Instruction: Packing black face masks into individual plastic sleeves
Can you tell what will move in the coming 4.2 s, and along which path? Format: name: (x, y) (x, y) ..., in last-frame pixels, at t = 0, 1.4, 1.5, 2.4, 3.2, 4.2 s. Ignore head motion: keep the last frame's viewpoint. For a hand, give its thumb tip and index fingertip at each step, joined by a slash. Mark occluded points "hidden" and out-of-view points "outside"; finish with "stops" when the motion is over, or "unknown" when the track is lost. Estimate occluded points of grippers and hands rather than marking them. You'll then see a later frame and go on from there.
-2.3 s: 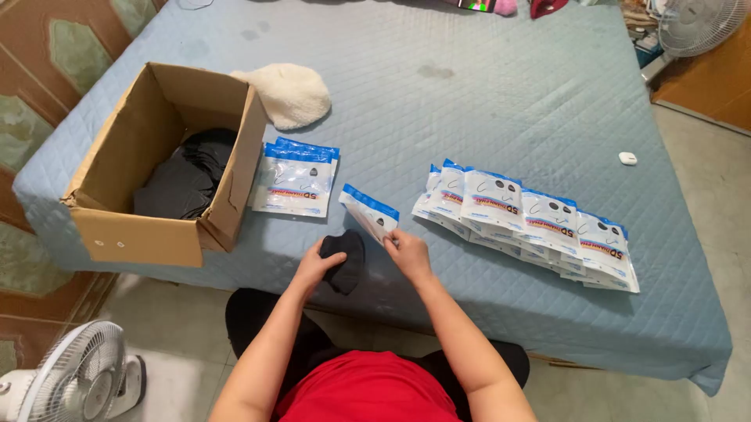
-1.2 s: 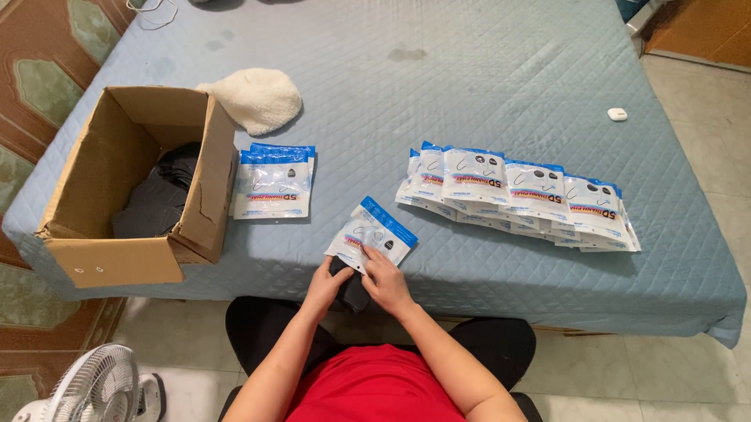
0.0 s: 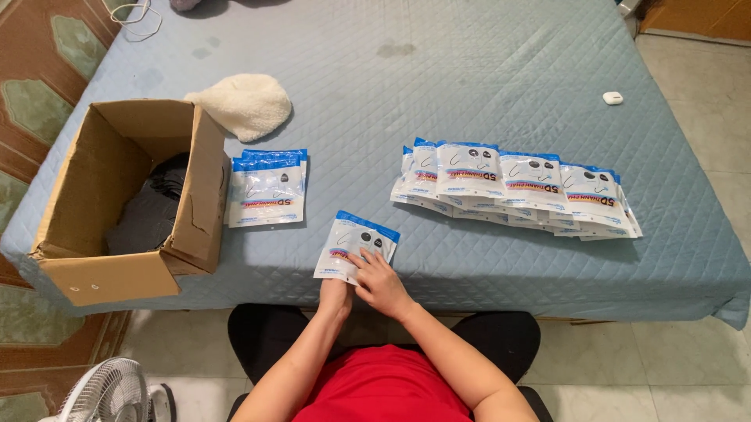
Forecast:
white and blue plastic sleeve: (357, 247) (386, 253) (393, 248) (568, 191) (579, 184) (579, 184)
left hand: (361, 281)/(357, 259) (352, 262)/(358, 268) (348, 254)/(353, 258) (359, 257)/(348, 235) (344, 304)/(340, 283) (161, 251)/(168, 214)
right hand: (352, 284)/(360, 283) (406, 258)/(407, 264) (412, 250)/(416, 263) (590, 200)/(586, 211) (326, 273)/(331, 237) (325, 290)/(316, 234)

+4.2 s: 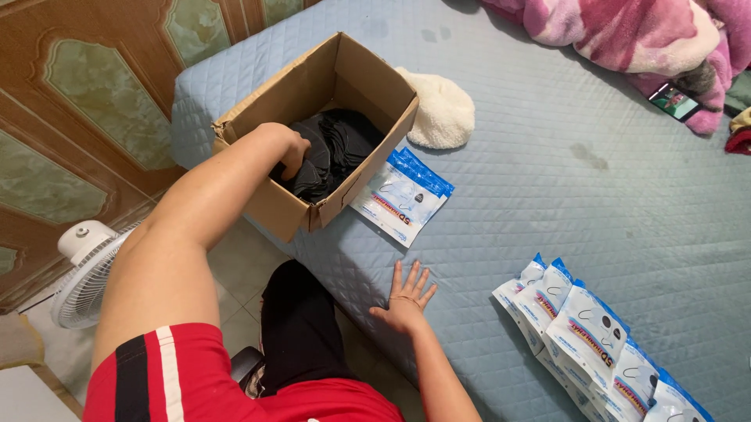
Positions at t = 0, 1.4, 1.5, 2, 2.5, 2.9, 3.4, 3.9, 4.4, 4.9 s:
thick bundle of black masks: (307, 164) (382, 232) (401, 260) (420, 319) (455, 327) (456, 352) (469, 357) (470, 353) (490, 349) (487, 346)
black face mask: hidden hidden hidden hidden hidden hidden hidden hidden (447, 300) (432, 299)
left hand: (280, 181)/(304, 151) (377, 241)/(398, 202) (392, 269)/(411, 233) (425, 321)/(421, 287) (451, 330)/(441, 306) (457, 354)/(444, 339) (449, 351)/(453, 324) (442, 332)/(440, 328) (422, 291)/(422, 284) (409, 287)/(412, 280)
right hand: (369, 315)/(400, 263) (370, 305)/(398, 265) (396, 304)/(411, 265) (425, 326)/(427, 309) (497, 370)/(466, 359) (484, 361)/(465, 343) (487, 357)/(467, 344) (478, 364)/(472, 351) (493, 364)/(493, 355) (494, 357)/(490, 347)

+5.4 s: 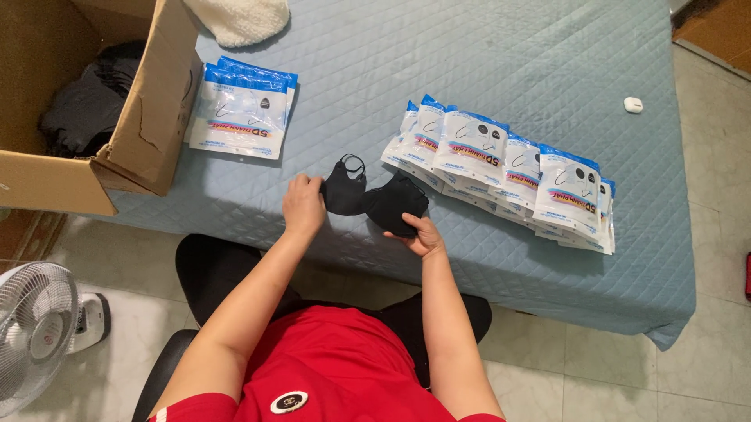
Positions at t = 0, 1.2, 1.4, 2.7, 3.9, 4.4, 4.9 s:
black face mask: (344, 191) (346, 207) (346, 207) hidden hidden hidden hidden
black face mask: hidden (365, 181) (341, 184) (336, 183) (336, 183) hidden hidden
black face mask: hidden hidden hidden hidden hidden (357, 179) (339, 190)
left hand: (320, 196)/(320, 183) (338, 185)/(338, 176) (316, 191)/(317, 181) (367, 204)/(367, 192) (356, 203)/(358, 196) (328, 174)/(329, 168) (312, 188)/(312, 182)

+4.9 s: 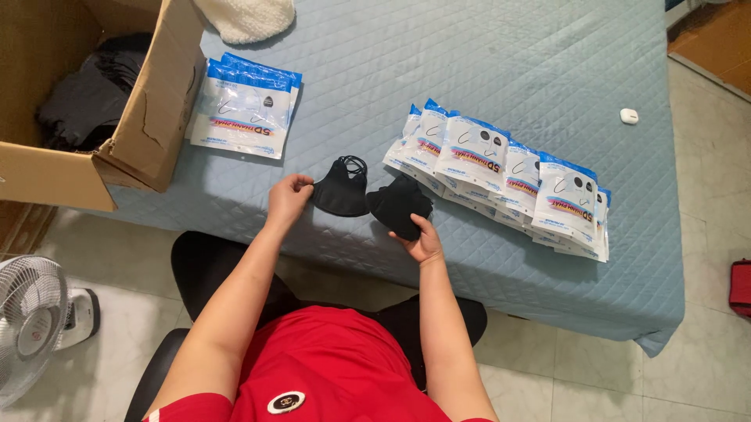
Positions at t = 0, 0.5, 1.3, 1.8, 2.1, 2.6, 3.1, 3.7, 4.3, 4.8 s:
black face mask: hidden hidden (367, 192) (338, 185) (338, 187) (341, 186) (341, 186) hidden hidden hidden
black face mask: hidden hidden hidden hidden hidden hidden hidden (360, 181) (338, 189) (338, 188)
left hand: (311, 188)/(311, 182) (356, 195)/(355, 185) (338, 182)/(341, 174) (309, 186)/(312, 180) (309, 188)/(311, 180) (339, 187)/(338, 176) (368, 201)/(368, 190) (335, 177)/(335, 171) (310, 191)/(311, 180) (310, 191)/(311, 181)

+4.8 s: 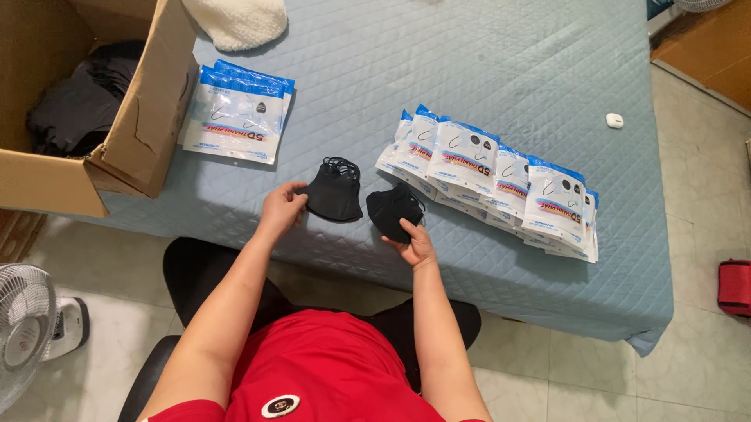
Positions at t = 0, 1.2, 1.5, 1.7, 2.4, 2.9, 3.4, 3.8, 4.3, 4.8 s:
black face mask: hidden hidden (365, 201) (344, 178) (334, 193) (333, 193) (327, 184) (327, 184) hidden hidden
black face mask: hidden hidden hidden hidden hidden hidden hidden hidden (365, 203) (330, 188)
left hand: (304, 196)/(305, 186) (357, 211)/(359, 206) (339, 194)/(340, 188) (316, 179)/(316, 174) (303, 195)/(306, 188) (304, 194)/(306, 187) (352, 201)/(347, 180) (360, 210)/(358, 193) (340, 197)/(340, 191) (306, 191)/(306, 183)

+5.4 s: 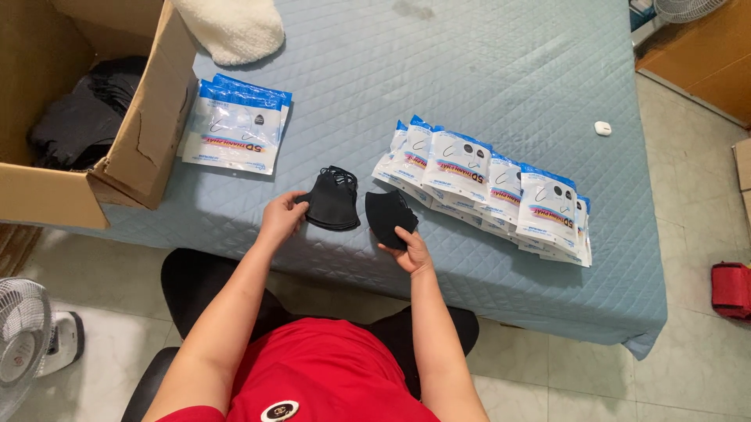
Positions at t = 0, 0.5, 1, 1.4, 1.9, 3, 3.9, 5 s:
black face mask: hidden hidden hidden hidden hidden hidden (368, 217) (332, 201)
left hand: (307, 204)/(305, 194) (327, 204)/(326, 192) (359, 217)/(356, 198) (352, 218)/(353, 212) (311, 190)/(307, 182) (354, 208)/(347, 189) (343, 213)/(345, 209) (309, 200)/(311, 192)

